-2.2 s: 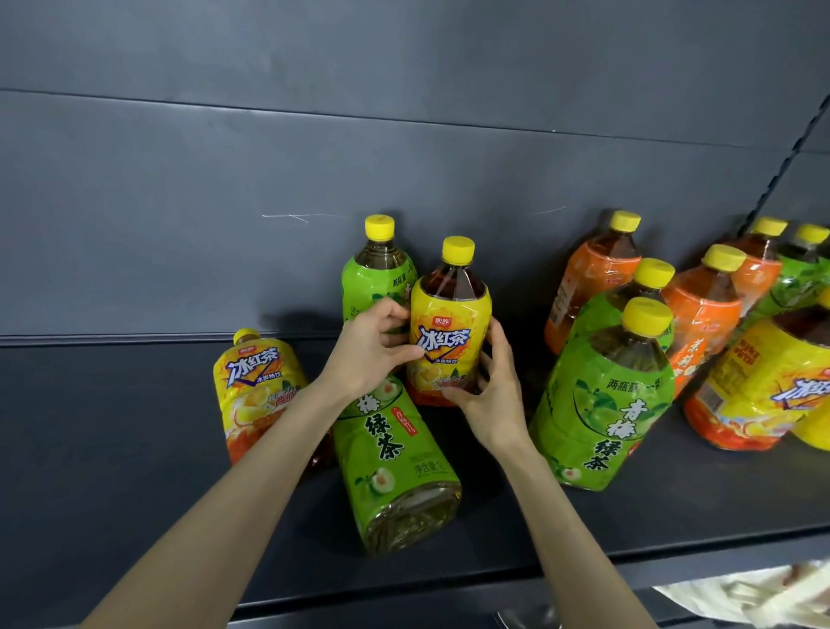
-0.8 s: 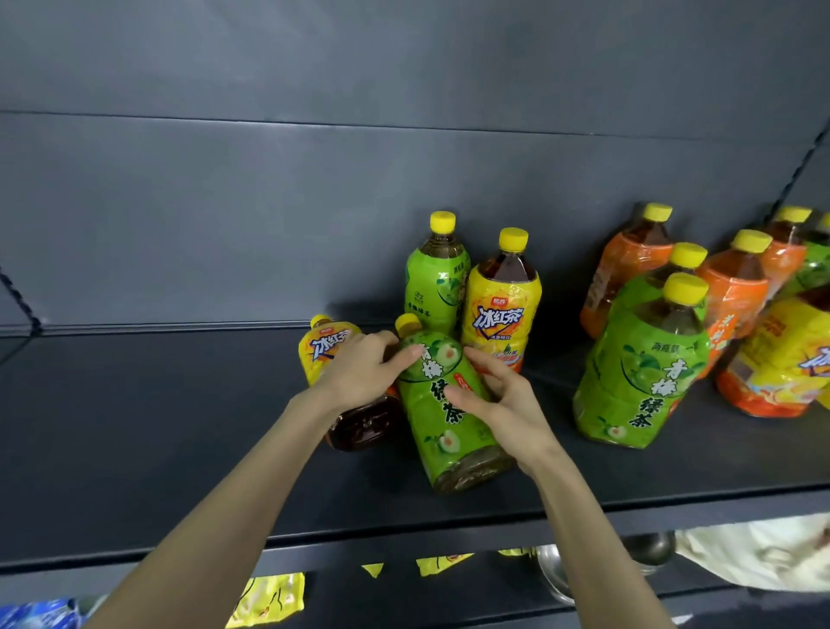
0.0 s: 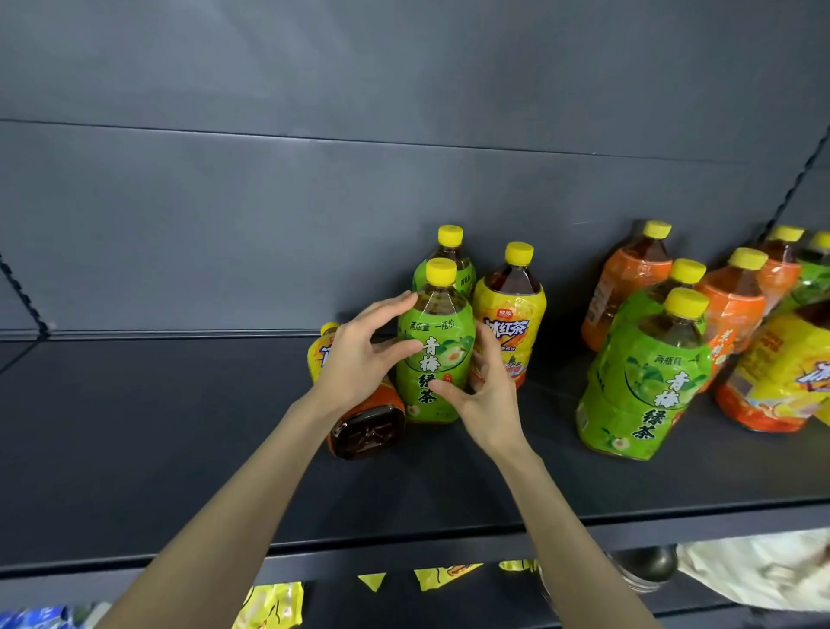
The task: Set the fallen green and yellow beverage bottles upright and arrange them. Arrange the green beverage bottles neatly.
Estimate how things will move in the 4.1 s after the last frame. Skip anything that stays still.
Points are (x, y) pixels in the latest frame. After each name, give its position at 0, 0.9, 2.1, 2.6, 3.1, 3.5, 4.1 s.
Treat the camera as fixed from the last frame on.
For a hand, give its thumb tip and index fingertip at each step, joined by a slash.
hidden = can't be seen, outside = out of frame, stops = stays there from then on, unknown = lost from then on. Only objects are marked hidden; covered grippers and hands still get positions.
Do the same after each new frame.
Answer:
yellow-label iced tea bottle: (355, 399) (355, 399) (278, 330) (290, 332) (286, 331) (277, 336) (277, 336)
left hand: (418, 344)/(414, 291) (337, 372)/(324, 366) (252, 355)/(242, 310) (252, 371)/(243, 319) (243, 371)/(240, 350) (344, 373)/(344, 366) (482, 378)/(424, 358)
right hand: (428, 383)/(468, 318) (413, 399)/(417, 390) (274, 396)/(305, 333) (278, 394)/(313, 331) (305, 392)/(319, 360) (400, 394)/(396, 388) (596, 433)/(600, 425)

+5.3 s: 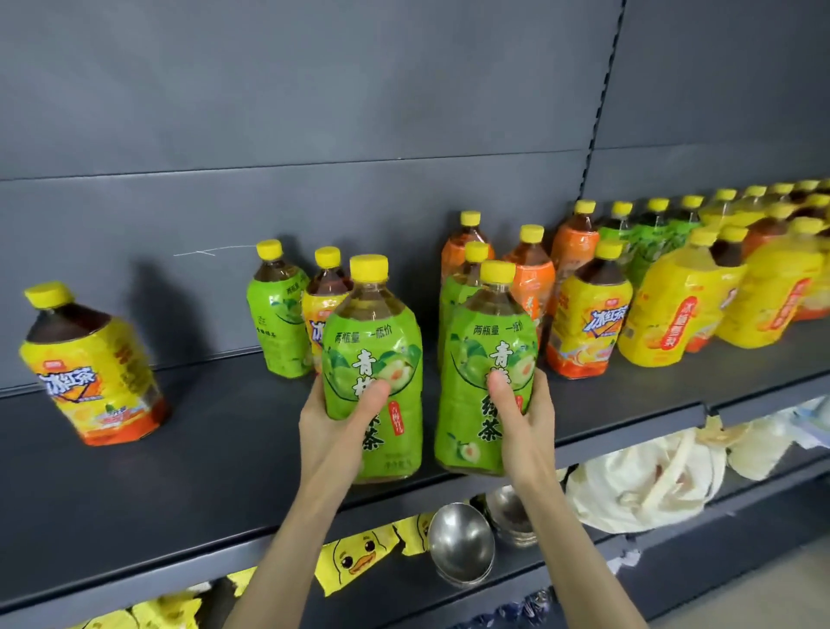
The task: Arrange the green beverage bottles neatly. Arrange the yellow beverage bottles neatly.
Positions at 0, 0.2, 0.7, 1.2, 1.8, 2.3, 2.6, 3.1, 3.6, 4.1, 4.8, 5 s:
green plum tea bottle: (372, 379) (489, 377) (766, 361) (805, 302) (807, 317) (768, 306) (748, 301) (748, 300) (752, 301) (760, 302) stops
green plum tea bottle: (488, 376) (605, 373) outside outside outside (793, 298) (767, 294) (785, 290) stops
yellow pear drink bottle: (770, 288) (770, 288) (770, 288) (770, 288) (770, 288) (770, 288) (770, 288) (770, 288) (770, 288) (770, 288) (705, 255) (710, 254)
left hand: (392, 388)/(368, 361) (516, 383)/(483, 363) (806, 358)/(750, 347) outside/(793, 294) outside/(772, 310) (806, 308)/(738, 308) (781, 304)/(715, 302) (785, 299)/(704, 301) (793, 301)/(707, 300) (790, 261)/(765, 271) (743, 220)/(693, 232) (736, 222)/(699, 239)
right hand: (488, 370)/(502, 356) (616, 367)/(630, 352) outside outside outside (813, 297)/(785, 289) (783, 295)/(766, 286) (808, 292)/(780, 282) (818, 290)/(779, 285) outside (740, 224)/(728, 208) (744, 222)/(734, 215)

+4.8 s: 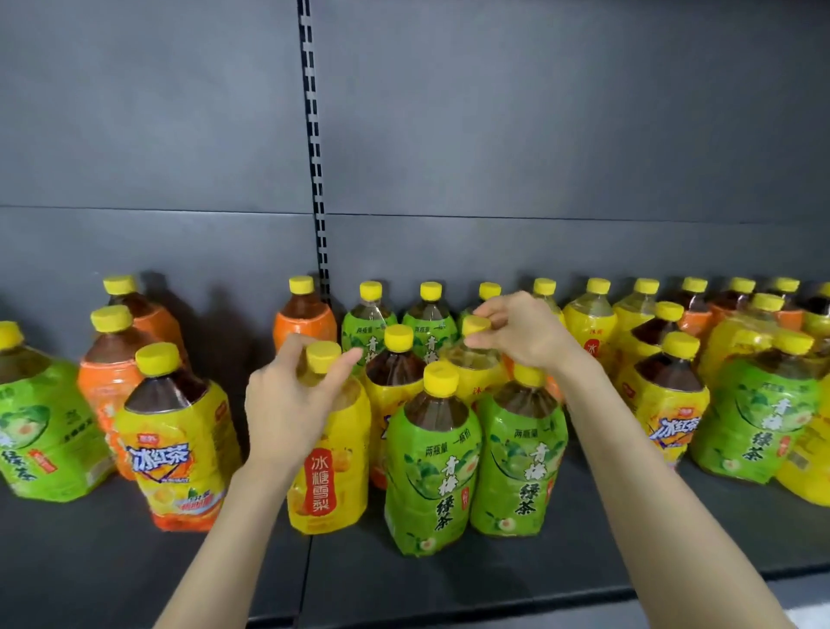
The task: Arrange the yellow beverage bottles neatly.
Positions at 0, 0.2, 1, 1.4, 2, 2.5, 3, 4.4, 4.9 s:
yellow pear drink bottle: (327, 447) (327, 446) (308, 394) (228, 454) (107, 577) (143, 542) (154, 539) (680, 497) (612, 439)
yellow pear drink bottle: (473, 370) (473, 369) (501, 257) (398, 352) (227, 562) (232, 549) (259, 541) (816, 508) (711, 440)
left hand: (358, 343)/(326, 348) (359, 345)/(340, 358) (311, 286)/(299, 314) (198, 311)/(207, 337) (88, 446)/(92, 471) (133, 453)/(150, 429) (102, 514)/(125, 464) (767, 489)/(657, 445) (661, 420)/(589, 407)
right hand: (463, 339)/(472, 312) (459, 338)/(468, 324) (503, 158)/(511, 149) (416, 126)/(408, 132) (227, 423)/(229, 409) (230, 441)/(244, 426) (247, 491)/(299, 448) outside (744, 407)/(729, 389)

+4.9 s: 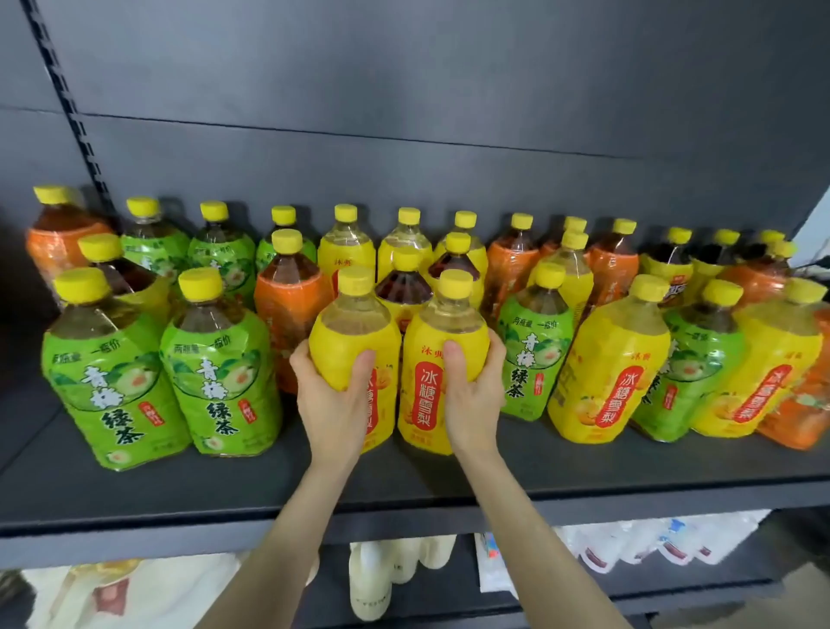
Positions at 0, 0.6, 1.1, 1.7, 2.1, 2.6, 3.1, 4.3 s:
yellow pear drink bottle: (354, 367) (358, 363) (362, 344) stops
yellow pear drink bottle: (442, 370) (445, 364) (448, 341) stops
yellow-label iced tea bottle: (403, 298) (403, 298) (403, 298) (402, 286) (398, 283) (389, 238) (412, 73) (440, 441)
yellow-label iced tea bottle: (455, 270) (455, 270) (455, 270) (451, 282) (449, 283) (455, 256) (508, 116) (503, 421)
left hand: (372, 345)/(318, 331) (371, 341)/(308, 323) (368, 239)/(356, 251) (431, 251)/(388, 265) (412, 245)/(404, 263) (398, 170)/(400, 189) outside (439, 317)/(413, 320)
right hand: (446, 333)/(476, 321) (447, 337)/(478, 310) (499, 273)/(493, 273) (441, 238)/(460, 223) (440, 238)/(442, 246) (450, 179)/(454, 186) outside (515, 326)/(508, 326)

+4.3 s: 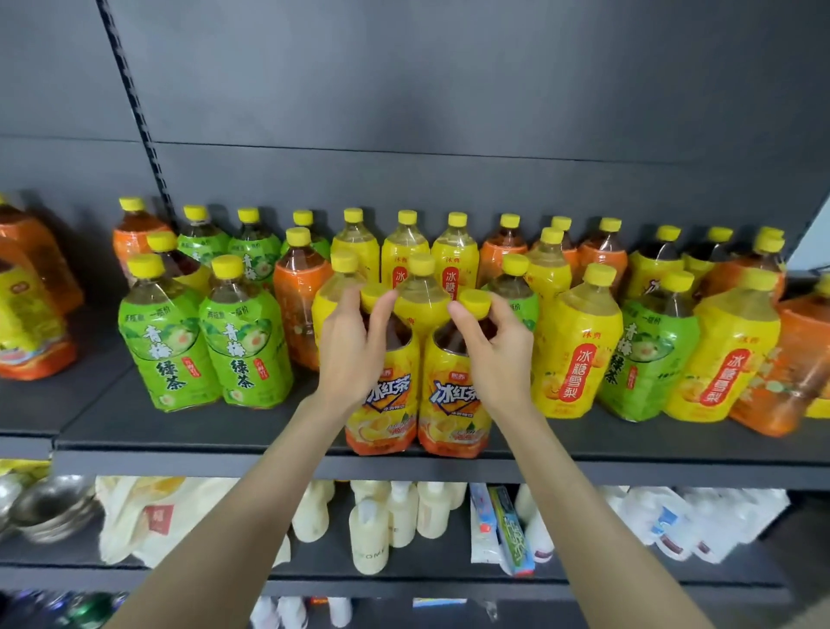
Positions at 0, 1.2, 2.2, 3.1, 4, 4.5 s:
yellow-label iced tea bottle: (383, 379) (376, 363) (671, 425) outside (795, 358) (794, 360)
yellow-label iced tea bottle: (458, 383) (451, 368) (825, 461) outside outside outside
left hand: (389, 287)/(381, 294) (378, 338)/(354, 317) (687, 417)/(649, 388) outside/(802, 359) outside/(745, 345) outside/(753, 358)
right hand: (454, 297)/(456, 301) (444, 348)/(471, 321) outside/(810, 410) outside outside outside

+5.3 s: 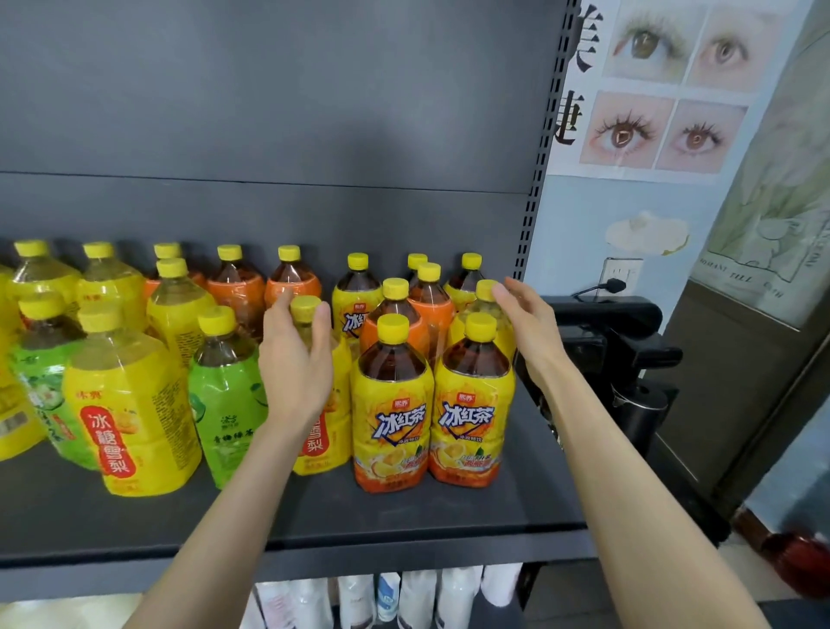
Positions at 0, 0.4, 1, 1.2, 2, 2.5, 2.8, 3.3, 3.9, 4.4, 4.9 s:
yellow pear drink bottle: (319, 392) (313, 396) (313, 445) (320, 458) (319, 454) (165, 535) outside outside outside outside outside
yellow pear drink bottle: (484, 331) (512, 356) (559, 436) (558, 465) (521, 484) (340, 544) outside outside outside outside outside
left hand: (320, 300)/(285, 281) (307, 310)/(285, 292) (301, 338)/(275, 316) (315, 347)/(287, 326) (332, 430)/(298, 408) (160, 481)/(141, 457) outside outside outside outside outside
right hand: (491, 287)/(500, 278) (517, 295)/(510, 295) (577, 340)/(566, 335) (574, 359)/(559, 360) (516, 434)/(530, 413) (358, 457)/(362, 430) (24, 513)/(72, 497) outside outside outside outside

